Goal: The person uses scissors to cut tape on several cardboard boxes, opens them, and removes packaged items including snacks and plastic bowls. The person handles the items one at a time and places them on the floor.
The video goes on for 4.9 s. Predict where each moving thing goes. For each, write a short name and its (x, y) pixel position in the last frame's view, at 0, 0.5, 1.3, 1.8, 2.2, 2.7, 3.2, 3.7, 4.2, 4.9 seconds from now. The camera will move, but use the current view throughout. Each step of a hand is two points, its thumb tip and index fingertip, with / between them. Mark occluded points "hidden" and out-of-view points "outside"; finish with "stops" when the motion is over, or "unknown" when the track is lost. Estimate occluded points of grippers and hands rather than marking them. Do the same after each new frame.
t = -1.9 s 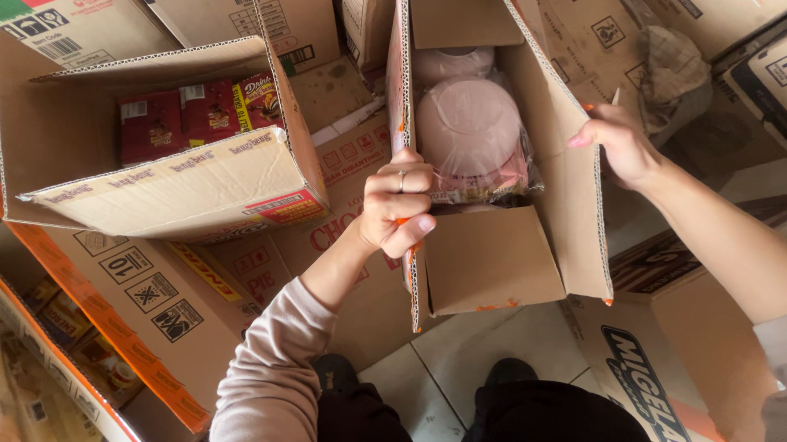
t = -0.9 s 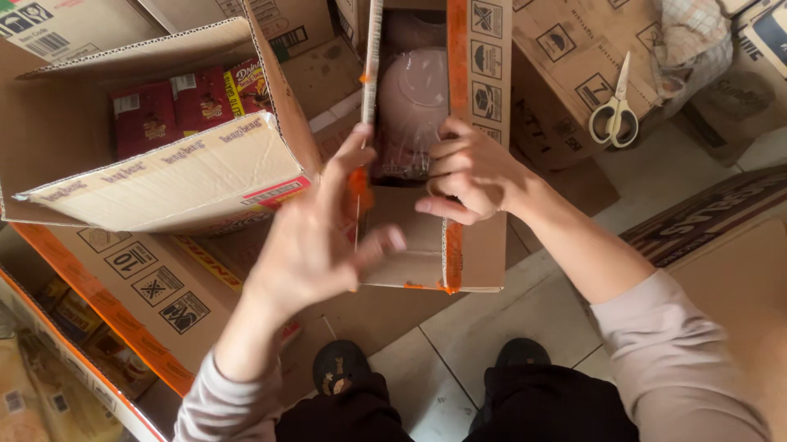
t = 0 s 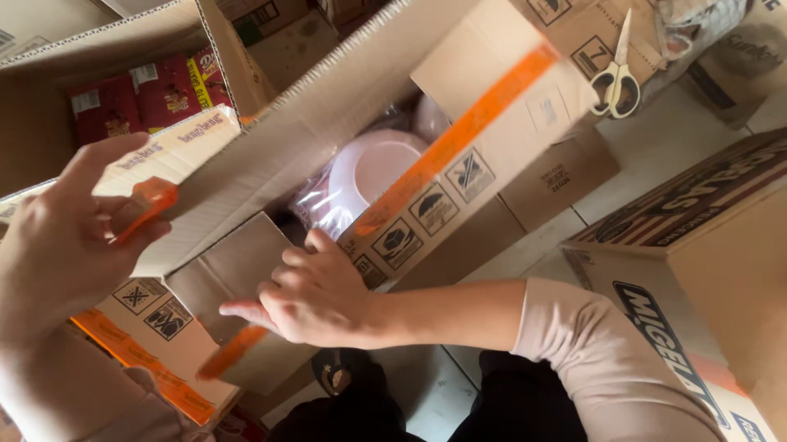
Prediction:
long cardboard box with orange tape: (375, 203) (344, 196) (347, 160) (356, 153) (354, 165) (337, 185) (338, 202) (334, 206) (318, 214) (185, 247)
pink plastic bowl: (375, 172) (375, 172) (375, 172) (375, 172) (375, 172) (375, 172) (375, 172) (375, 172) (375, 172) (272, 208)
pink floral Gentle Gen sachet bundle: (317, 206) (317, 206) (317, 206) (317, 206) (317, 206) (317, 206) (317, 206) (317, 206) (317, 206) (312, 230)
clear plastic bag: (350, 190) (350, 190) (350, 190) (350, 190) (350, 190) (350, 190) (350, 190) (350, 190) (350, 190) (264, 224)
left hand: (173, 225)/(141, 137) (327, 146)/(329, 88) outside/(501, 9) (490, 6)/(496, 6) (481, 18)/(492, 14) (388, 185)/(393, 155) (322, 280)/(302, 264) (327, 285)/(302, 276) (310, 286)/(298, 287) (237, 393)/(206, 398)
right hand: (233, 314)/(301, 313) (394, 114)/(423, 124) (458, 46)/(474, 67) (487, 49)/(499, 75) (541, 57)/(527, 93) (511, 82)/(520, 107) (437, 149)/(434, 145) (473, 89)/(482, 90) (421, 144)/(441, 126) (373, 159)/(388, 118)

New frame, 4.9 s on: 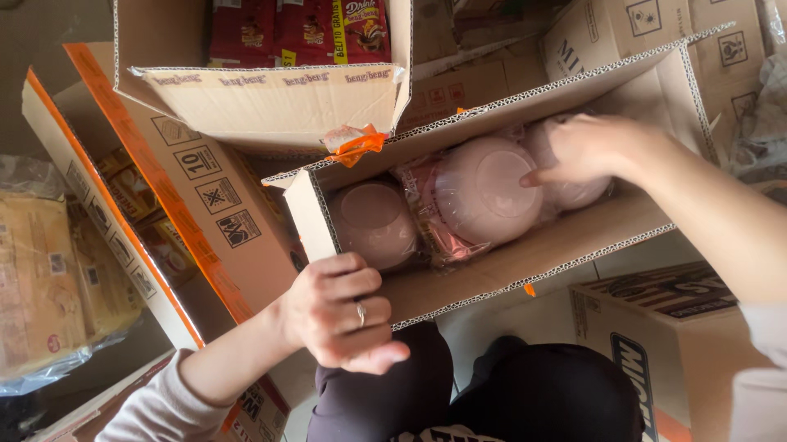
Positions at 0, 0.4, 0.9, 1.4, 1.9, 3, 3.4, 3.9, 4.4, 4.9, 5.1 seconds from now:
long cardboard box with orange tape: (492, 196) (498, 195) (497, 202) (512, 212) (548, 208) stops
pink plastic bowl: (488, 189) (486, 193) (476, 203) (468, 208) (534, 228) hidden hidden hidden hidden hidden hidden
pink floral Gentle Gen sachet bundle: (433, 215) (432, 218) (419, 223) (456, 228) (558, 171) (712, 183) (656, 191) (707, 207) (707, 237) (729, 279) (737, 312)
clear plastic bag: (473, 199) (471, 202) (465, 209) (467, 208) (537, 211) (661, 168) (616, 178) (655, 189) (658, 219) (685, 262) (694, 296)
left hand: (407, 337)/(361, 326) (420, 362)/(375, 336) (434, 371)/(382, 343) (450, 329)/(428, 305) (484, 283)/(466, 205) (606, 197)/(628, 155) (568, 220)/(585, 195) (654, 202)/(658, 167) (682, 214)/(697, 206) (677, 235)/(694, 238) (685, 258)/(673, 261)
right hand: (525, 184)/(546, 156) (490, 168)/(498, 147) (505, 178)/(496, 144) (490, 220)/(502, 152) (549, 272)/(605, 171) outside (659, 309)/(740, 250) (640, 324)/(710, 316) (647, 345)/(671, 345) (651, 362)/(644, 369) (738, 411)/(680, 403)

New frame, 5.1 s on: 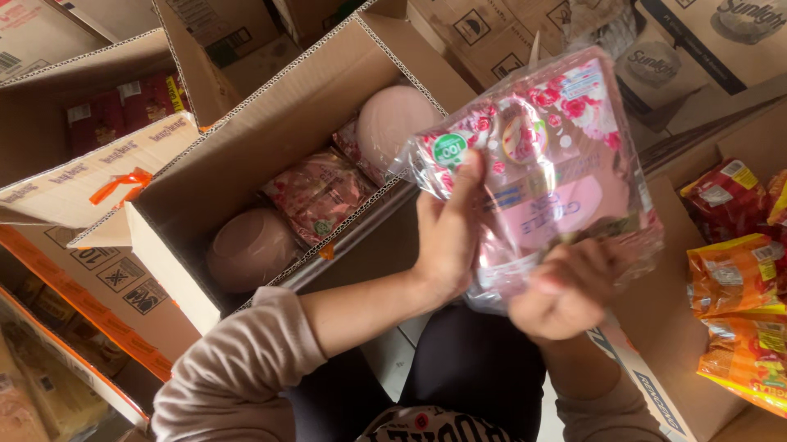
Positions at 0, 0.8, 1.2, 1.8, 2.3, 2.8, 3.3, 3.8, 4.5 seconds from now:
pink plastic bowl: hidden hidden hidden hidden (471, 265) (511, 221) (493, 224) (497, 225) (510, 213)
pink floral Gentle Gen sachet bundle: (541, 178) (509, 297) (481, 305) (481, 293) (429, 271) (479, 230) (469, 242) (480, 239) (489, 260)
clear plastic bag: (541, 178) (528, 298) (494, 300) (493, 288) (501, 258) (512, 221) (509, 230) (519, 232) (527, 232)
left hand: (476, 158)/(486, 163) (551, 285)/(591, 199) (528, 213)/(521, 202) (517, 202)/(510, 197) (498, 207)/(507, 195) (501, 224)/(484, 179) (465, 210)/(468, 198) (471, 221)/(474, 200) (497, 222)/(494, 196)
right hand: (552, 265)/(543, 280) (573, 334)/(594, 316) (526, 294)/(561, 283) (588, 267)/(578, 288) (723, 214)/(658, 251) (605, 189)/(574, 221) (563, 190)/(568, 186) (494, 237)/(507, 221) (502, 234)/(500, 204)

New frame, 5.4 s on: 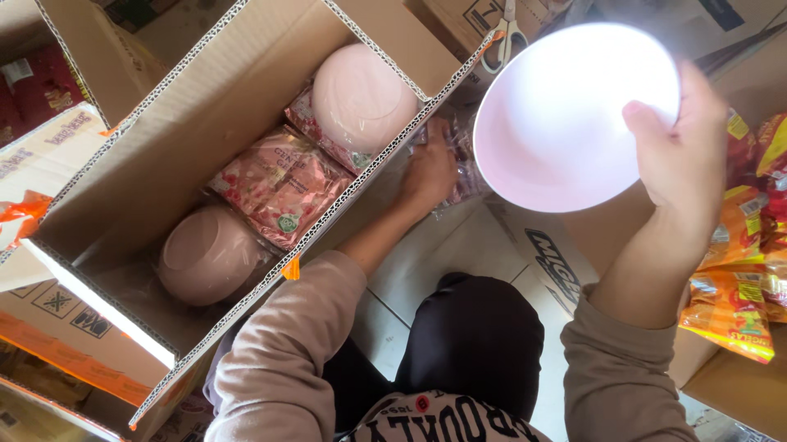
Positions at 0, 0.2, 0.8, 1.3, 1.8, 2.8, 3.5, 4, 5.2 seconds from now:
pink plastic bowl: (575, 117) (603, 63) outside outside stops
pink floral Gentle Gen sachet bundle: (457, 160) (466, 160) (466, 146) (470, 156) (452, 164) (455, 165) (480, 195) (659, 142) (573, 124)
clear plastic bag: (457, 166) (479, 160) (474, 145) (489, 155) (484, 151) (471, 165) (485, 199) (474, 133) hidden
left hand: (448, 150)/(441, 123) (447, 152)/(442, 125) (441, 151)/(452, 137) (443, 164)/(451, 128) (452, 149)/(460, 127) (407, 154)/(409, 165) (413, 143)/(411, 150) (389, 136)/(382, 144) (477, 62)/(525, 86)
right hand: (636, 113)/(642, 69) (650, 67)/(689, 13) outside (491, 134)/(485, 133) (444, 168)/(457, 129) (468, 165)/(478, 147) (489, 204)/(491, 184) (700, 190)/(752, 129) (651, 117)/(624, 119)

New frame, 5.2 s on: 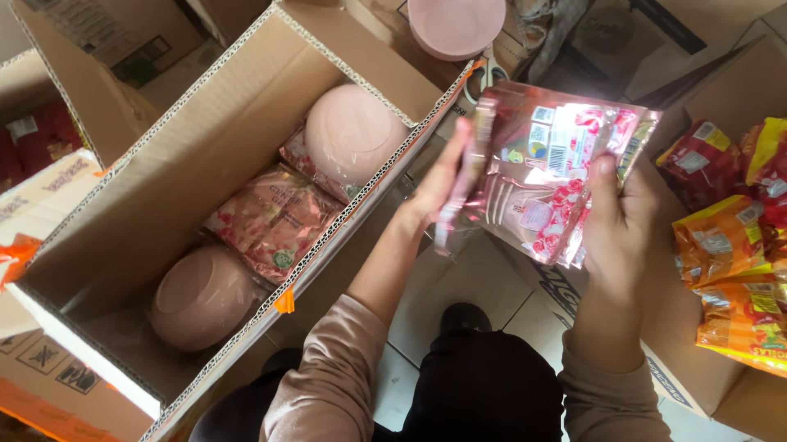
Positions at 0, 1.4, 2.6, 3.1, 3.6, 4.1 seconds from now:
long cardboard box with orange tape: (246, 221) (246, 221) (246, 221) (246, 221) (269, 246) (257, 238)
pink floral Gentle Gen sachet bundle: (547, 172) (509, 144) (454, 218) stops
wrapped pink sachet and bowl pack: (271, 222) (271, 222) hidden (306, 248) (304, 236) (295, 230)
left hand: (462, 126)/(504, 145) (430, 131)/(449, 136) (335, 220)/(311, 192) (272, 223)/(267, 205) (319, 235)/(267, 208) (273, 200)/(276, 196)
right hand: (608, 162)/(588, 165) (630, 137)/(617, 114) (426, 159)/(414, 109) (344, 253)/(330, 236) (355, 269)/(337, 252) (342, 246)/(318, 231)

